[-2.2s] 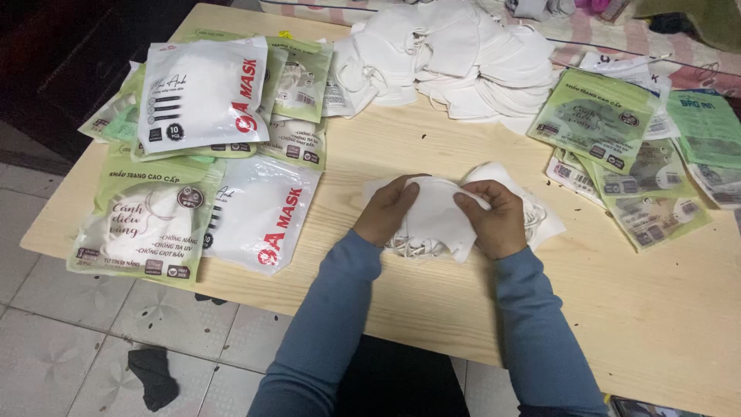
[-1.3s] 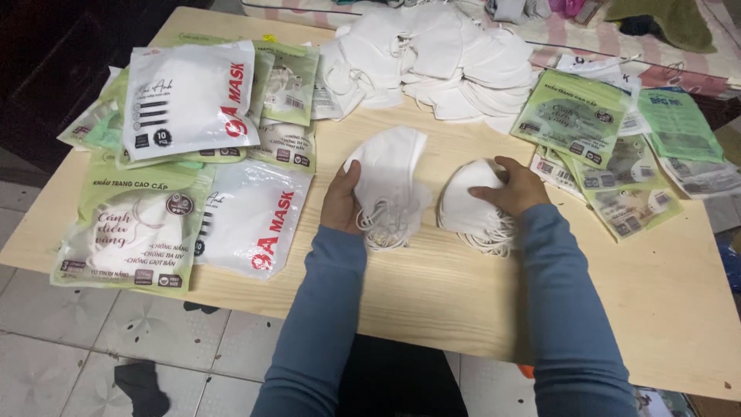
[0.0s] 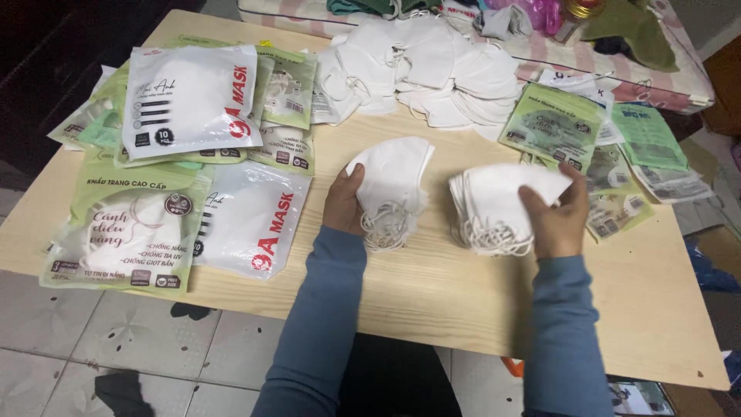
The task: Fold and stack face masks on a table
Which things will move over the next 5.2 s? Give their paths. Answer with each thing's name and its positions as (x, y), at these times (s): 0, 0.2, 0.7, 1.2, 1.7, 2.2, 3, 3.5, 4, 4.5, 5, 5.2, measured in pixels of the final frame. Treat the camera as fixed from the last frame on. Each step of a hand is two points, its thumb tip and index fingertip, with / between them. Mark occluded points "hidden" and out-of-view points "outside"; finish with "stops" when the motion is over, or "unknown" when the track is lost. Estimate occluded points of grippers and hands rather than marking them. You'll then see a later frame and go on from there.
stack of white face masks: (391, 185) (403, 197) (414, 211) (415, 214) (410, 217) (424, 212) (418, 211) (421, 214) (420, 216) (414, 222) (423, 212) (418, 207)
stack of white face masks: (502, 206) (496, 224) (531, 216) stops
white face mask: hidden hidden hidden (494, 209) (435, 225) (428, 208) hidden hidden hidden hidden hidden hidden
white face mask: hidden hidden hidden hidden hidden hidden hidden (492, 223) (477, 244) (441, 221) (426, 208) hidden
left hand: (364, 161)/(369, 154) (379, 167)/(384, 159) (398, 186)/(403, 176) (398, 189)/(404, 182) (412, 191)/(422, 185) (405, 184)/(410, 172) (396, 179)/(403, 172) (404, 187)/(411, 180) (408, 188)/(417, 181) (418, 191)/(428, 183) (400, 185)/(405, 175) (395, 177)/(400, 169)
right hand: (513, 192)/(559, 165) (511, 219)/(553, 191) (484, 213)/(501, 193) (516, 190)/(523, 186) (448, 206)/(453, 195) (501, 183)/(505, 178) (489, 213)/(505, 197) (519, 189)/(531, 183) (479, 224)/(481, 210) (461, 202)/(466, 194) (502, 186)/(506, 182) (490, 212)/(506, 192)

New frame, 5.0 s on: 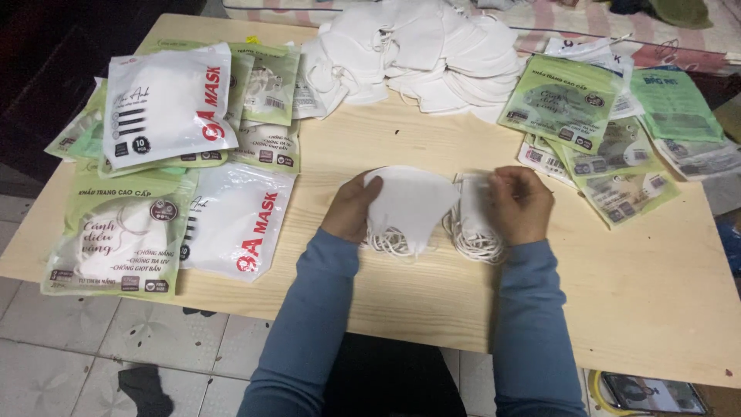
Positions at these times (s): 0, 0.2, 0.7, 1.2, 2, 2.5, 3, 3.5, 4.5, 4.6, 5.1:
white face mask: hidden hidden hidden (482, 209) (420, 222) (407, 195) hidden hidden hidden hidden hidden
white face mask: hidden hidden hidden hidden hidden hidden hidden (486, 203) (411, 205) hidden hidden
left hand: (381, 181)/(388, 170) (375, 173)/(382, 164) (379, 179)/(382, 171) (385, 183)/(389, 175) (405, 194)/(414, 186) (374, 172)/(382, 159) (366, 174)/(363, 150) (397, 199)/(404, 182) (384, 185)/(387, 181) (375, 179)/(379, 176) (386, 184)/(390, 184)
right hand: (494, 176)/(498, 171) (483, 205)/(501, 181) (483, 205)/(504, 183) (491, 201)/(503, 190) (437, 200)/(441, 192) (493, 184)/(500, 176) (485, 206)/(505, 188) (498, 198)/(506, 193) (478, 182)/(483, 170) (481, 197)/(497, 174) (484, 205)/(503, 185)

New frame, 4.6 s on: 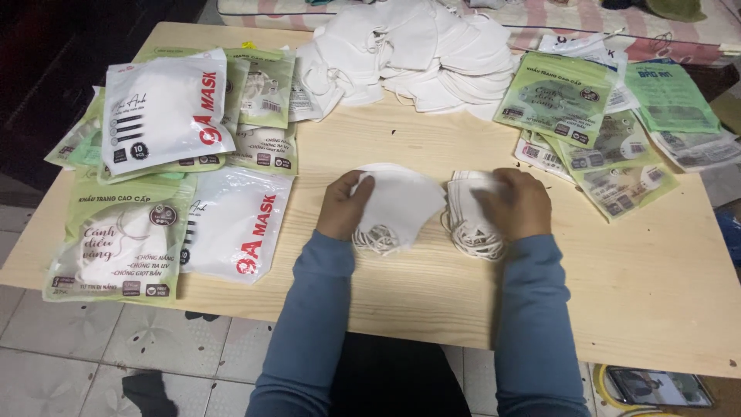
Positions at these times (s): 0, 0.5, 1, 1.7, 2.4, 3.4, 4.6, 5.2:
white face mask: hidden hidden (483, 202) (418, 225) (406, 198) hidden hidden hidden
white face mask: hidden hidden hidden hidden hidden (448, 210) (408, 201) hidden
left hand: (371, 179)/(375, 176) (382, 183)/(387, 183) (373, 178)/(375, 172) (399, 191)/(411, 185) (373, 174)/(381, 166) (389, 186)/(402, 180) (378, 179)/(387, 171) (388, 187)/(396, 181)
right hand: (477, 194)/(492, 171) (480, 202)/(499, 182) (492, 180)/(506, 174) (421, 212)/(429, 199) (480, 199)/(499, 174) (459, 188)/(468, 177) (484, 201)/(499, 176) (480, 203)/(494, 184)

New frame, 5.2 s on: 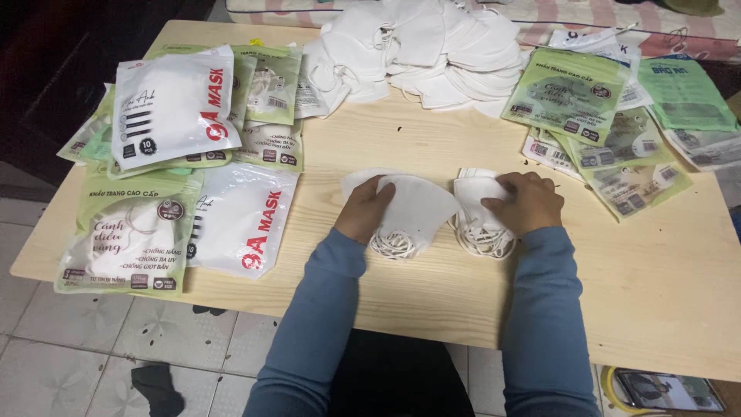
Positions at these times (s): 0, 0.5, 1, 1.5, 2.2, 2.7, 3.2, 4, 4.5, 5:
white face mask: hidden (499, 176) (418, 216) (420, 204) hidden hidden hidden hidden hidden hidden
white face mask: hidden hidden hidden hidden (485, 199) (448, 208) (423, 216) (412, 197) hidden hidden
white face mask: hidden hidden hidden hidden hidden hidden hidden hidden (495, 199) (501, 173)
left hand: (393, 184)/(401, 179) (392, 185)/(401, 179) (397, 183)/(412, 178) (393, 182)/(401, 172) (389, 185)/(396, 180) (395, 183)/(405, 178) (404, 191)/(412, 180) (383, 172)/(390, 167) (396, 179)/(402, 172) (394, 181)/(402, 175)
right hand: (486, 202)/(500, 183) (516, 169)/(529, 161) (426, 207)/(435, 199) (497, 170)/(501, 166) (509, 179)/(517, 178) (470, 187)/(476, 180) (444, 188)/(450, 183) (486, 204)/(503, 176) (511, 196)/(522, 184) (541, 162)/(545, 163)

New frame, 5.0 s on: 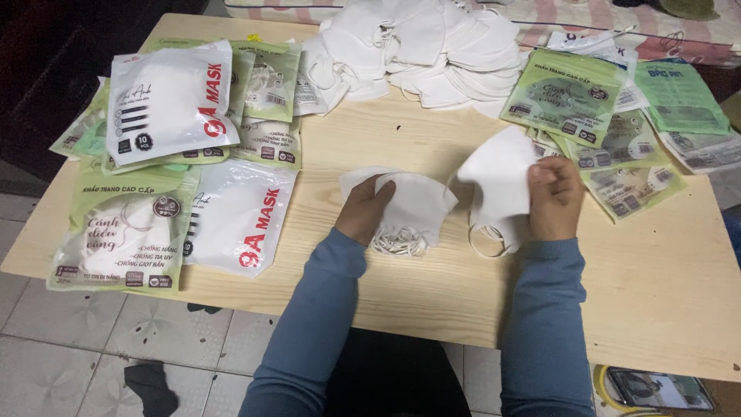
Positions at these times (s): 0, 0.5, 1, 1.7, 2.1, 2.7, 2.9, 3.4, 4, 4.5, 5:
white face mask: (500, 176) (426, 219) (422, 209) hidden hidden hidden hidden hidden hidden hidden hidden
white face mask: hidden hidden hidden (517, 181) (448, 221) (427, 204) hidden hidden hidden hidden hidden
white face mask: hidden hidden hidden hidden hidden hidden hidden (514, 190) (434, 214) (378, 165) (300, 172)
left hand: (392, 183)/(400, 176) (402, 185)/(412, 178) (399, 184)/(404, 172) (398, 189)/(412, 182) (415, 192)/(422, 183) (394, 179)/(398, 173) (399, 181)/(402, 176) (397, 182)/(400, 174) (404, 186)/(414, 180) (334, 161)/(347, 157) (299, 179)/(321, 153)
right hand: (541, 165)/(544, 167) (455, 196)/(457, 190) (500, 178)/(504, 177) (550, 169)/(558, 173) (456, 203)/(463, 189) (509, 192)/(539, 168) (507, 196)/(542, 172) (546, 170)/(550, 170) (454, 188)/(456, 182) (456, 262)/(457, 255) unknown

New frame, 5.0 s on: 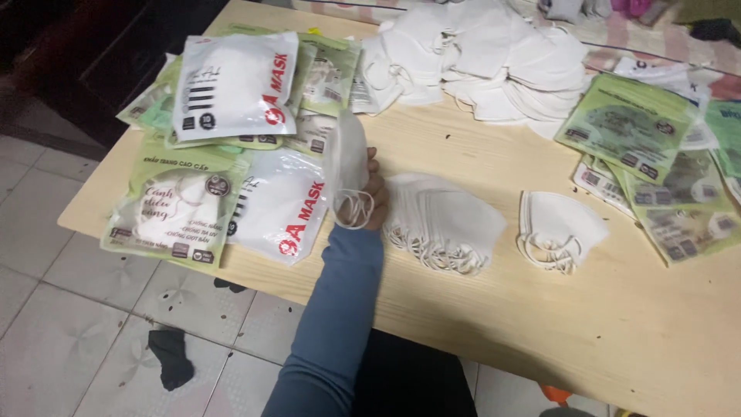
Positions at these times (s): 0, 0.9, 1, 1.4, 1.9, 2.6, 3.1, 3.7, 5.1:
stack of white face masks: (442, 224) (460, 220) (463, 221) (511, 224) (521, 216) stops
white face mask: (350, 164) (451, 210) (452, 210) hidden hidden hidden hidden hidden hidden
white face mask: hidden hidden hidden (559, 216) (499, 235) (526, 260) (472, 228) hidden hidden
white face mask: hidden hidden hidden hidden hidden hidden (544, 197) (489, 226) (467, 225)
left hand: (348, 172)/(372, 149) (418, 176)/(424, 171) (419, 176)/(426, 173) (456, 173)/(469, 167) (478, 197)/(494, 188) (507, 226)/(517, 218) (454, 197)/(460, 188) (457, 192)/(467, 184) (463, 197)/(468, 186)

